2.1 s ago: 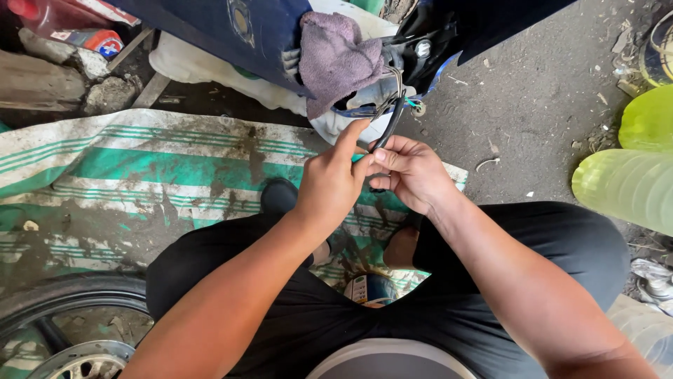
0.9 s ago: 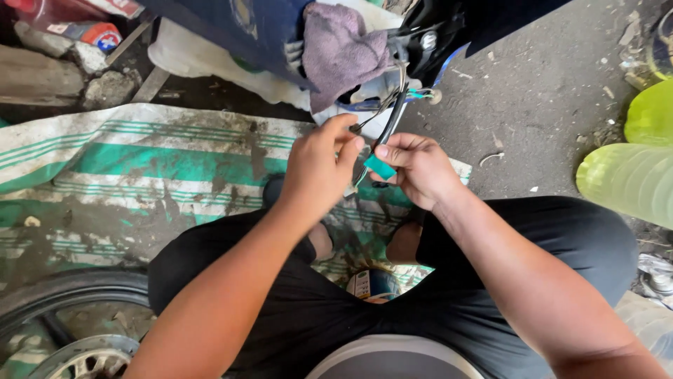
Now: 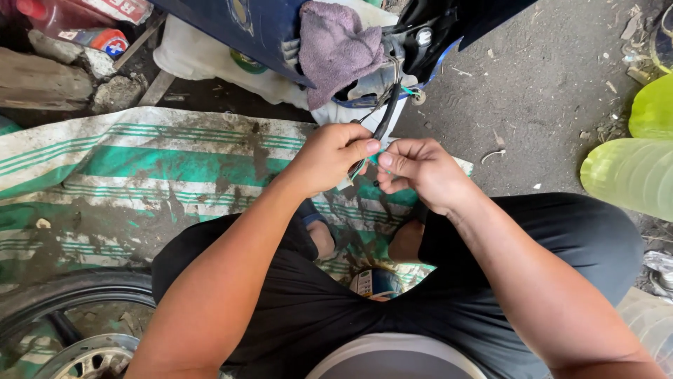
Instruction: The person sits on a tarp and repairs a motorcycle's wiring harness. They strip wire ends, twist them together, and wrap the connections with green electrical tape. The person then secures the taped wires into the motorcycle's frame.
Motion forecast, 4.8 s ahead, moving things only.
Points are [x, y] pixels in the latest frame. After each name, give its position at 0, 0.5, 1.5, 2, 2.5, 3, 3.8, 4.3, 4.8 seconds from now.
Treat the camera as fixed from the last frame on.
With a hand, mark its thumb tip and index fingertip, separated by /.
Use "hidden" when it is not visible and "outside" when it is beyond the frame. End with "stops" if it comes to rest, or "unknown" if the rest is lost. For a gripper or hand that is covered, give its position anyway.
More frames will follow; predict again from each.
black wiring harness with white connector and bulb sockets: [387, 116] [390, 122] [390, 126] [391, 123] [398, 123] [403, 121] [402, 124] [398, 125] [408, 124]
left hand: [375, 142]/[377, 144] [375, 147]/[379, 148] [382, 155]/[379, 145] [367, 141]/[361, 133] [363, 156]/[355, 135] [371, 161]/[372, 168] [373, 155]/[377, 160] [371, 157]/[359, 156] [370, 154]/[393, 178]
right hand: [381, 156]/[382, 170] [375, 165]/[378, 177] [381, 165]/[382, 156] [380, 145]/[375, 142] [374, 145]/[380, 146] [365, 141]/[376, 148] [370, 143]/[379, 149] [366, 146]/[375, 154] [377, 141]/[384, 148]

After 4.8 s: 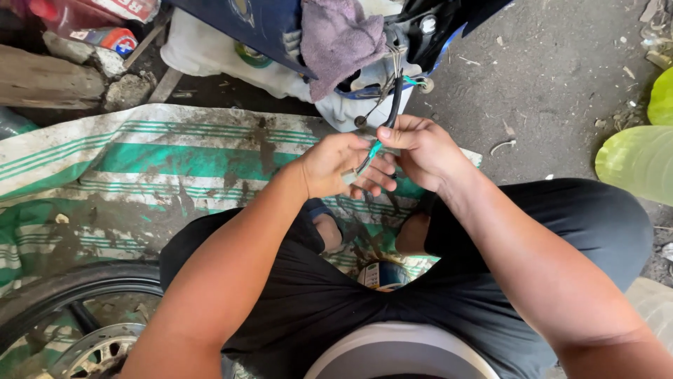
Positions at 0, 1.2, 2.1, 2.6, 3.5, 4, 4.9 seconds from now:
black wiring harness with white connector and bulb sockets: [394, 108] [394, 105] [394, 98] [373, 92] [380, 135] [380, 135] [365, 111]
left hand: [368, 144]/[393, 167] [374, 137]/[395, 148] [378, 136]/[375, 157] [341, 103]/[349, 120] [317, 190]/[313, 192] [320, 193]/[314, 195] [337, 101]/[320, 78]
right hand: [374, 130]/[382, 138] [383, 121]/[383, 129] [377, 116]/[374, 130] [353, 179]/[354, 172] outside outside [418, 113]/[416, 108]

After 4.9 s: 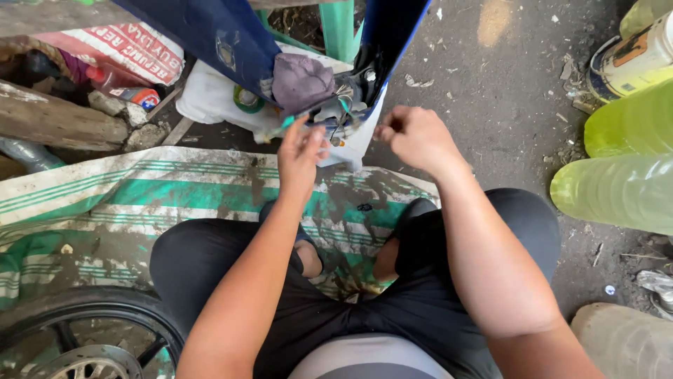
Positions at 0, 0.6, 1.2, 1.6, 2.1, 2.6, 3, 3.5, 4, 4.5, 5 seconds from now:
black wiring harness with white connector and bulb sockets: [313, 111] [376, 32] [378, 16] [369, 45] [364, 27] [368, 31] [371, 40] [365, 51] [363, 45] [357, 49] [374, 36]
dark blue motorcycle fairing: [233, 44] [233, 44] [233, 44] [233, 44] [233, 44] [233, 44] [233, 44] [233, 44] [233, 44] [233, 44] [251, 13]
left hand: [319, 134]/[307, 118] [370, 38]/[365, 32] [373, 24]/[368, 20] [368, 81]/[374, 72] [364, 64]/[367, 64] [363, 75]/[369, 73] [363, 86]/[369, 72] [366, 96]/[378, 76] [363, 96]/[372, 79] [366, 91]/[374, 74] [364, 67]/[369, 60]
right hand: [380, 139]/[380, 137] [383, 114]/[389, 102] [389, 111]/[388, 101] [390, 107]/[389, 101] [389, 104]/[387, 99] [390, 100]/[385, 95] [395, 97]/[394, 90] [387, 104]/[388, 91] [390, 97]/[386, 92] [387, 100]/[388, 91] [396, 101]/[396, 94]

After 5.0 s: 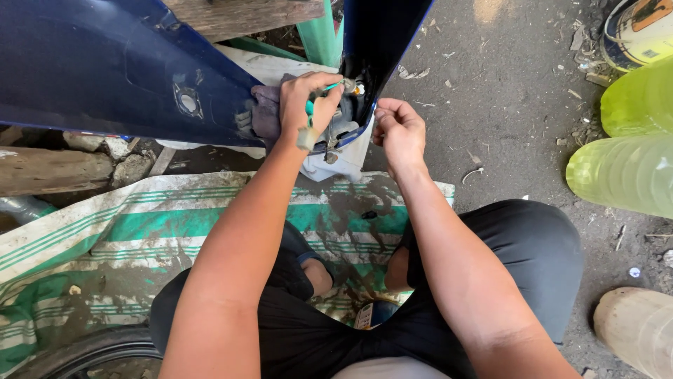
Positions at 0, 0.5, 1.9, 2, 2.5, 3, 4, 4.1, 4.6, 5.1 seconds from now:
black wiring harness with white connector and bulb sockets: [319, 95] [316, 81] [336, 84] [337, 86] [338, 86] [340, 90] [353, 98] [353, 97] [357, 91] [352, 87]
left hand: [338, 85]/[342, 76] [338, 82]/[334, 82] [343, 88]/[342, 72] [340, 88]/[346, 78] [339, 90]/[342, 86] [339, 93]/[343, 89] [355, 92]/[351, 88] [354, 92]/[351, 87] [354, 91]/[353, 90] [349, 89]/[350, 91]
right hand: [379, 113]/[378, 105] [377, 116]/[370, 110] [373, 124]/[373, 106] [370, 123]/[374, 107] [367, 125]/[371, 107] stops

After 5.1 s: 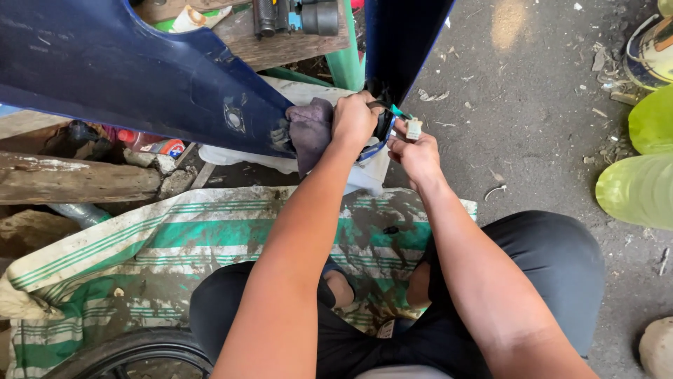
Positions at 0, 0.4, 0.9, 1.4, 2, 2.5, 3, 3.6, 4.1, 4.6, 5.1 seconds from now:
black wiring harness with white connector and bulb sockets: [377, 105] [379, 111] [382, 122] [386, 117] [383, 120] [379, 118] [382, 122] [385, 123] [389, 119] [385, 122] [365, 78]
left hand: [375, 107]/[376, 109] [371, 112]/[377, 109] [378, 117]/[380, 107] [376, 114]/[375, 106] [362, 128]/[375, 103] [362, 103]/[364, 96] [377, 117]/[371, 117] [379, 113]/[372, 113] [379, 111]/[375, 114] [373, 119]/[373, 112] [368, 90]/[368, 88]

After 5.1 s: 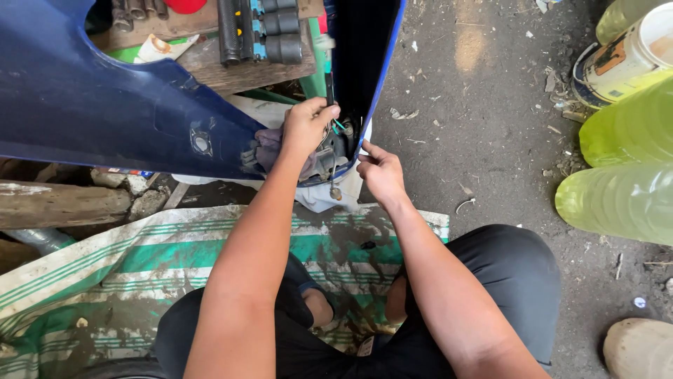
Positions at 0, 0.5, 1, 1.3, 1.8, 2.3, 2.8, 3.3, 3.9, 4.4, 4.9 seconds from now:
black wiring harness with white connector and bulb sockets: [330, 99] [330, 94] [326, 92] [328, 94] [327, 93] [325, 95] [323, 111] [323, 111] [323, 111] [328, 120] [329, 126]
left hand: [335, 110]/[336, 107] [333, 103]/[333, 102] [334, 102]/[333, 97] [336, 104]/[336, 99] [335, 103]/[336, 107] [334, 104]/[331, 108] [327, 158]/[312, 129] [305, 137]/[305, 145] [326, 162]/[326, 152] [319, 133]/[323, 122] [315, 151]/[319, 130]
right hand: [360, 168]/[362, 144] [361, 167]/[363, 143] [359, 168]/[361, 143] [359, 167]/[361, 142] [359, 166]/[362, 142] [357, 166]/[361, 142] [356, 165]/[361, 141] [358, 164]/[360, 138] [363, 156]/[365, 142] [341, 176]/[340, 164] [328, 188]/[343, 187]

